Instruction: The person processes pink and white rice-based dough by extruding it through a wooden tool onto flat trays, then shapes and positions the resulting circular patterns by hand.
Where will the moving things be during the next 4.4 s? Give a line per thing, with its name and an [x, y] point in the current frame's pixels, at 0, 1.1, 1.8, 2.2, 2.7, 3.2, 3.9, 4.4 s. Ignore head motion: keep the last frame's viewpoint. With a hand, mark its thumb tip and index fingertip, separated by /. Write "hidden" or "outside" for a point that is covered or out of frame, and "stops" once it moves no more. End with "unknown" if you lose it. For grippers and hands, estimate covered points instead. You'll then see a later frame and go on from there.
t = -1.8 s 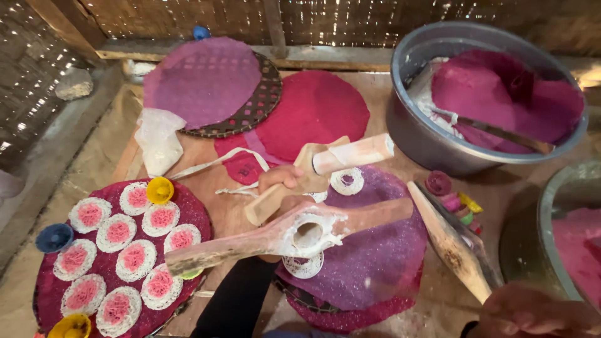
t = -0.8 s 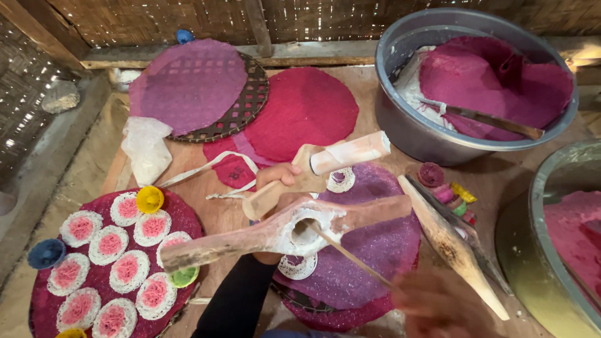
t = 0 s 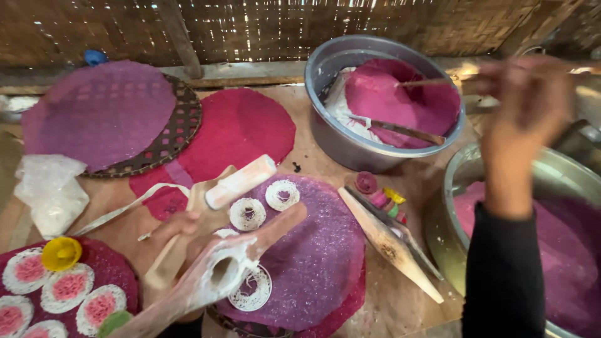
wooden press barrel with two handles: [222, 270] [275, 254] [310, 239] [276, 267] [248, 217] [238, 224] [222, 208] [102, 270]
wooden plunger with crossbar handle: [195, 211] [227, 208] [249, 210] [234, 224] [226, 185] [215, 196] [189, 184] [229, 258]
thin wooden stick: [441, 82] [416, 123] stops
long dough knife: [399, 130] [394, 63] [381, 66] [381, 92] [340, 200] [304, 256] [300, 249] [376, 146]
left hand: [203, 252]/[184, 224] [259, 244]/[240, 234] [288, 246]/[275, 241] [269, 250]/[234, 241] [253, 195]/[228, 188] [244, 211]/[232, 210] [236, 203]/[218, 197] [159, 275]/[145, 234]
right hand: [505, 91]/[498, 91] [381, 63]/[389, 65] [358, 80]/[359, 81] [358, 103]/[364, 101] [369, 198]/[359, 184] [340, 258]/[315, 237] [323, 244]/[322, 235] [348, 137]/[353, 132]

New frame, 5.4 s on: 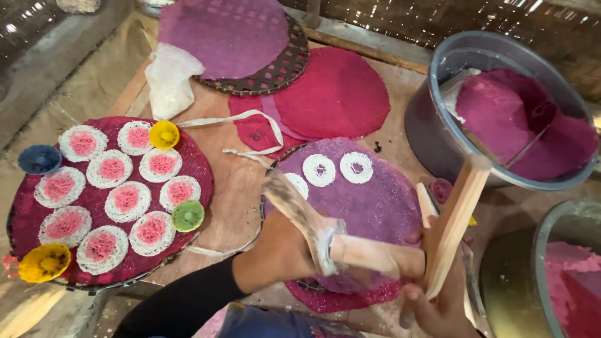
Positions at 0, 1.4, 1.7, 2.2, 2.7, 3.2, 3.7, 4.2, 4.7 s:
wooden press barrel with two handles: [319, 239] [321, 217] [317, 217] [291, 222] [326, 214] [286, 197] [276, 189] stops
wooden plunger with crossbar handle: [443, 246] [347, 210] [339, 206] [312, 210] [357, 207] [325, 180] [311, 169] [307, 170] [305, 170]
thin white ring mold: [300, 234] [300, 234] [300, 234] [300, 234] [300, 234] [298, 235] [295, 237] [298, 237] [325, 221]
left hand: [335, 261]/[333, 237] [269, 138]/[281, 155] [263, 140]/[274, 159] [231, 145]/[248, 162] [256, 168]/[301, 147] [315, 205]/[305, 175] [305, 192]/[290, 164] stops
right hand: [410, 291]/[427, 237] [383, 237]/[377, 246] [368, 234]/[372, 253] [340, 235]/[350, 261] [387, 243]/[381, 257] [302, 249]/[302, 246] [301, 253]/[311, 210] [292, 262]/[307, 213] [311, 238]/[326, 207]

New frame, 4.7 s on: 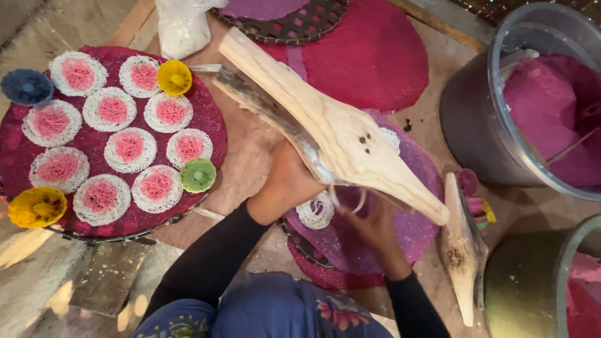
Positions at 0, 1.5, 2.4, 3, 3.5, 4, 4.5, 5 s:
wooden press barrel with two handles: [312, 160] [364, 177] [359, 182] [350, 158] [306, 149] [302, 143] stops
wooden plunger with crossbar handle: [352, 143] [395, 174] [385, 178] [384, 148] [330, 131] [326, 123] stops
left hand: [347, 168]/[336, 137] [329, 77]/[330, 107] [320, 78]/[324, 107] [392, 174]/[390, 141] [352, 158]/[336, 122] [349, 155]/[331, 120] [348, 156]/[333, 124] [346, 155]/[332, 126]
right hand: [334, 213]/[354, 182] [410, 194]/[410, 222] [400, 197]/[420, 232] [426, 187]/[404, 184] [374, 185]/[369, 170] [380, 192]/[377, 185] [384, 196]/[382, 181] [380, 199]/[376, 182]

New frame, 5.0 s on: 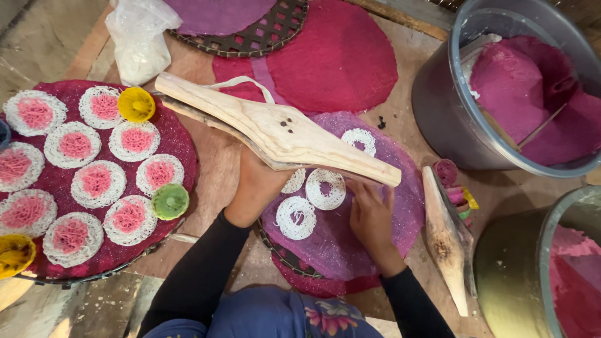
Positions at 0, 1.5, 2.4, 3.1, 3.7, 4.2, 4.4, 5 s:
wooden press barrel with two handles: [263, 156] [265, 157] [255, 158] [252, 159] [346, 200] [450, 177] [458, 173] [351, 216]
wooden plunger with crossbar handle: [282, 131] [282, 133] [271, 132] [266, 130] [374, 207] [468, 186] [477, 183] [381, 202]
thin white ring mold: [325, 189] [325, 189] [328, 190] [353, 224] [340, 221] [330, 219] stops
round woven tray with purple mesh and white dough rings: [340, 197] [340, 197] [340, 197] [340, 197] [340, 197] [344, 191] [348, 188] [339, 192]
left hand: [308, 161]/[292, 133] [305, 160]/[290, 133] [298, 159]/[285, 136] [295, 158]/[276, 130] [340, 232]/[338, 202] [302, 258]/[282, 248] [293, 239]/[274, 229] [372, 239]/[358, 180]
right hand: [356, 199]/[349, 182] [327, 205]/[316, 183] [320, 214]/[336, 169] [342, 249]/[366, 189] [346, 270]/[345, 243] [414, 216]/[418, 214] [419, 213]/[426, 212] [391, 253]/[390, 230]

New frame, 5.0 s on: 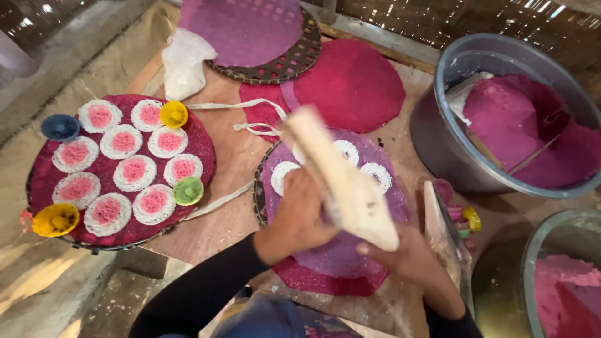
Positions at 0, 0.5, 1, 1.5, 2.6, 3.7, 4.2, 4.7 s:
wooden press barrel with two handles: [329, 207] [335, 202] [283, 209] [300, 225] [373, 194] [324, 183] [349, 134] [345, 138]
wooden plunger with crossbar handle: [355, 195] [359, 198] [468, 247] [344, 139] [325, 127] [308, 121] [340, 97] [285, 99]
long dough knife: [485, 152] [485, 152] [485, 152] [485, 152] [536, 64] [527, 107] [449, 193] [388, 182]
left hand: [342, 223]/[331, 170] [329, 213]/[329, 197] [289, 232]/[292, 213] [342, 200]/[322, 174] [310, 176]/[303, 161] [333, 170]/[335, 145] [378, 151]/[365, 117] [352, 120]/[338, 118]
right hand: [366, 246]/[368, 227] [378, 123]/[373, 105] [509, 211]/[503, 218] [401, 115]/[385, 123] [526, 65]/[526, 67] [529, 114]/[528, 110] [473, 198]/[451, 200] [394, 198]/[399, 179]

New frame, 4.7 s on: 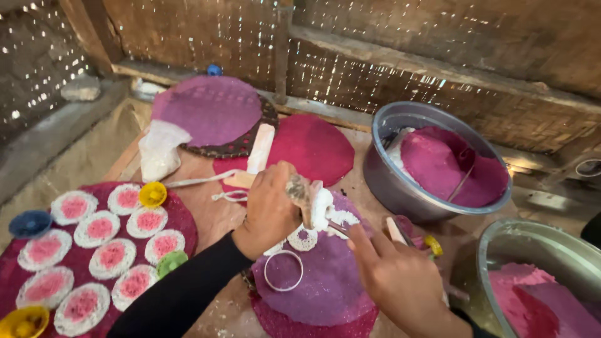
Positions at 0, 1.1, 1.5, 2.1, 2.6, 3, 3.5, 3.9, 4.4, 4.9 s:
wooden press barrel with two handles: [310, 202] [280, 182] [298, 181] [191, 204] [238, 184] [284, 263] [304, 293] [299, 248] [276, 264] [267, 265]
wooden plunger with crossbar handle: [255, 174] [251, 157] [261, 161] [288, 237] [385, 269] [401, 255] [348, 290] [348, 233] [301, 250] [293, 256]
long dough knife: [352, 237] [356, 218] [343, 249] [423, 185] [434, 190] [434, 190] [434, 190] [434, 190] [434, 190] hidden
left hand: [314, 186]/[302, 185] [301, 167]/[276, 153] [311, 177]/[297, 157] [237, 171]/[218, 151] [263, 198]/[260, 185] [300, 273]/[298, 252] [312, 330]/[305, 307] [281, 274]/[286, 219] [207, 200]/[230, 205] [205, 206]/[219, 220]
right hand: [360, 250]/[361, 233] [368, 255]/[366, 232] [355, 267]/[354, 244] [429, 184]/[433, 178] [396, 257]/[369, 240] [375, 285]/[396, 241] [327, 327]/[346, 265] [373, 287]/[352, 300] [342, 268]/[336, 287] [325, 274]/[331, 284]

